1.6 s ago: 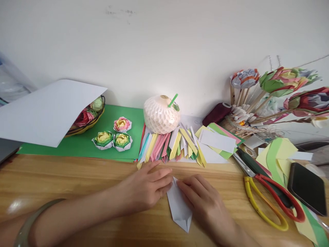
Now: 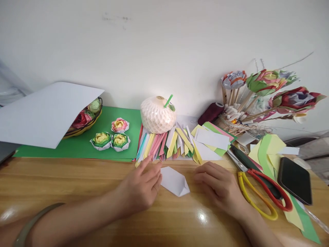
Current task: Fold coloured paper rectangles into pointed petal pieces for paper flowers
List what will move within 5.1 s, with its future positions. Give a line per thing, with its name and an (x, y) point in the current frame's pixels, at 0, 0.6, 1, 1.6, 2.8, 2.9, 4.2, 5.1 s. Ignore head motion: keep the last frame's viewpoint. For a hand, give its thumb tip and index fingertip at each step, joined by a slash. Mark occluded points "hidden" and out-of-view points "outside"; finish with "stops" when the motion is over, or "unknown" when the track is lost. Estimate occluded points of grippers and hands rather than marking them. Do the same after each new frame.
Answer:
white folded paper piece: (174, 181) (172, 173) (172, 174) (172, 175) (171, 174) (170, 173) (171, 175) (169, 177)
left hand: (161, 182)/(163, 179) (165, 181)/(160, 182) (161, 176)/(161, 184) (164, 176)/(163, 183) (161, 172)/(161, 180) (161, 172)/(161, 179) (165, 185)/(169, 181) (157, 185)/(153, 187)
right hand: (200, 179)/(193, 184) (186, 179)/(179, 172) (185, 180)/(183, 182) (184, 179)/(184, 186) (182, 172)/(182, 180) (182, 172)/(182, 180) (190, 185)/(175, 181) (196, 184)/(181, 187)

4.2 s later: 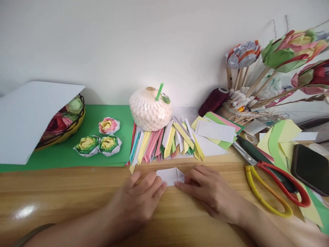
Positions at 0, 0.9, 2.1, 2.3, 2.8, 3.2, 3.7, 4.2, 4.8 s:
white folded paper piece: (169, 177) (167, 180) (162, 186) (168, 185) (170, 184) (169, 184) (169, 180) stops
left hand: (162, 191)/(167, 184) (153, 190)/(150, 192) (158, 186)/(157, 182) (156, 185)/(156, 182) (161, 188)/(159, 185) (162, 190)/(157, 191) (158, 182)/(158, 186) (156, 181)/(157, 187) (155, 181)/(156, 186)
right hand: (191, 188)/(174, 184) (197, 187)/(180, 191) (178, 194)/(165, 181) (180, 189)/(175, 182) (183, 188)/(176, 181) (184, 183)/(180, 186) (181, 179)/(181, 185) stops

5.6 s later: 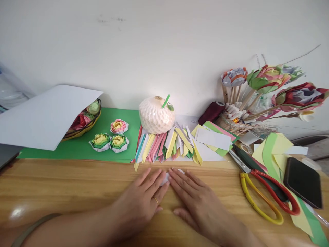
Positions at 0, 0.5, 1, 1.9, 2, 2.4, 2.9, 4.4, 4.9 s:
white folded paper piece: (168, 177) (168, 177) (172, 176) (170, 179) (170, 179) (167, 182) (166, 180) (170, 188) (174, 180)
left hand: (167, 204)/(168, 183) (165, 203)/(167, 183) (164, 203)/(167, 183) (158, 197)/(163, 189) (159, 194)/(164, 190) (164, 187)/(162, 187) (158, 175)/(156, 179) (161, 186)/(165, 188) (158, 177)/(166, 179)
right hand: (174, 208)/(166, 178) (174, 223)/(170, 179) (186, 224)/(179, 178) (194, 189)/(184, 180) (190, 185)/(182, 180) (176, 188)/(174, 189) (175, 177)/(175, 181) (178, 192)/(171, 190) (190, 184)/(184, 189)

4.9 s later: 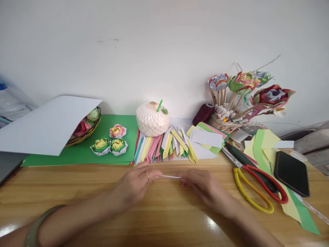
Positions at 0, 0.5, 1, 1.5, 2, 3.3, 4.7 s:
white folded paper piece: (170, 177) (169, 170) (220, 132) hidden hidden hidden hidden
left hand: (155, 175)/(162, 176) (149, 167)/(153, 173) (154, 172)/(156, 179) (157, 180)/(159, 185) (159, 183)/(159, 188) (159, 187)/(158, 190) (158, 186)/(158, 189)
right hand: (185, 180)/(180, 186) (189, 171)/(185, 166) (227, 146)/(222, 144) (210, 140)/(213, 131) (227, 134)/(224, 135) (231, 140)/(226, 141) (218, 141)/(220, 144)

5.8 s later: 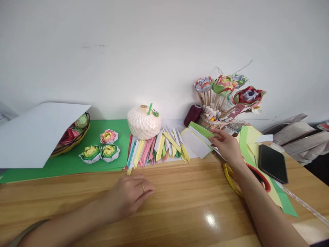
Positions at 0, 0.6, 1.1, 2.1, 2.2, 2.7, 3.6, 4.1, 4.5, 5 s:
green paper rectangle: hidden hidden hidden (161, 200) (162, 200) (162, 201) (161, 201) (161, 195) (156, 182) (159, 179)
green paper rectangle: hidden hidden hidden (162, 199) (162, 199) (162, 200) (162, 200) (161, 193) (155, 180) (159, 170)
left hand: (152, 189)/(153, 192) (152, 189)/(153, 192) (152, 189)/(153, 192) (155, 195)/(159, 188) (156, 198)/(160, 189) (150, 199)/(161, 192) (150, 207)/(162, 194) (156, 203)/(160, 184) (155, 194)/(158, 178) (147, 178)/(154, 178)
right hand: (209, 137)/(208, 131) (213, 140)/(209, 130) (206, 142)/(202, 133) (196, 156)/(193, 147) (205, 147)/(203, 143) (196, 145)/(193, 145) (200, 140)/(201, 128) (161, 203)/(162, 183) (161, 191)/(163, 182) (170, 177)/(169, 182)

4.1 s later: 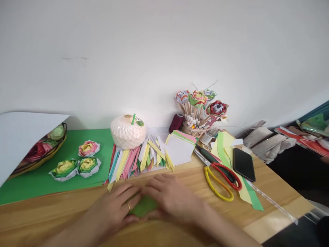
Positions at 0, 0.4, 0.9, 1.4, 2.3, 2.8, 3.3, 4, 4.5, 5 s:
green paper rectangle: (144, 206) (139, 193) (143, 189) (149, 214) (153, 210) (152, 210) (152, 209) (154, 206) (150, 209) (150, 210)
green paper rectangle: (145, 204) (139, 190) (144, 180) (142, 184) stops
left hand: (139, 216)/(144, 194) (138, 206)/(142, 189) (129, 190)/(137, 189) (136, 222)/(140, 224) (132, 211)/(135, 218) (133, 208)/(135, 219) (136, 204)/(135, 217) (144, 222)/(148, 218) (133, 243)/(140, 220) outside/(135, 223)
right hand: (143, 215)/(146, 193) (144, 202)/(147, 192) (153, 187)/(153, 191) (165, 213)/(164, 220) (169, 202)/(171, 204) (169, 201)/(172, 206) (169, 201)/(171, 206) outside/(143, 219) outside/(154, 216) (176, 228)/(172, 202)

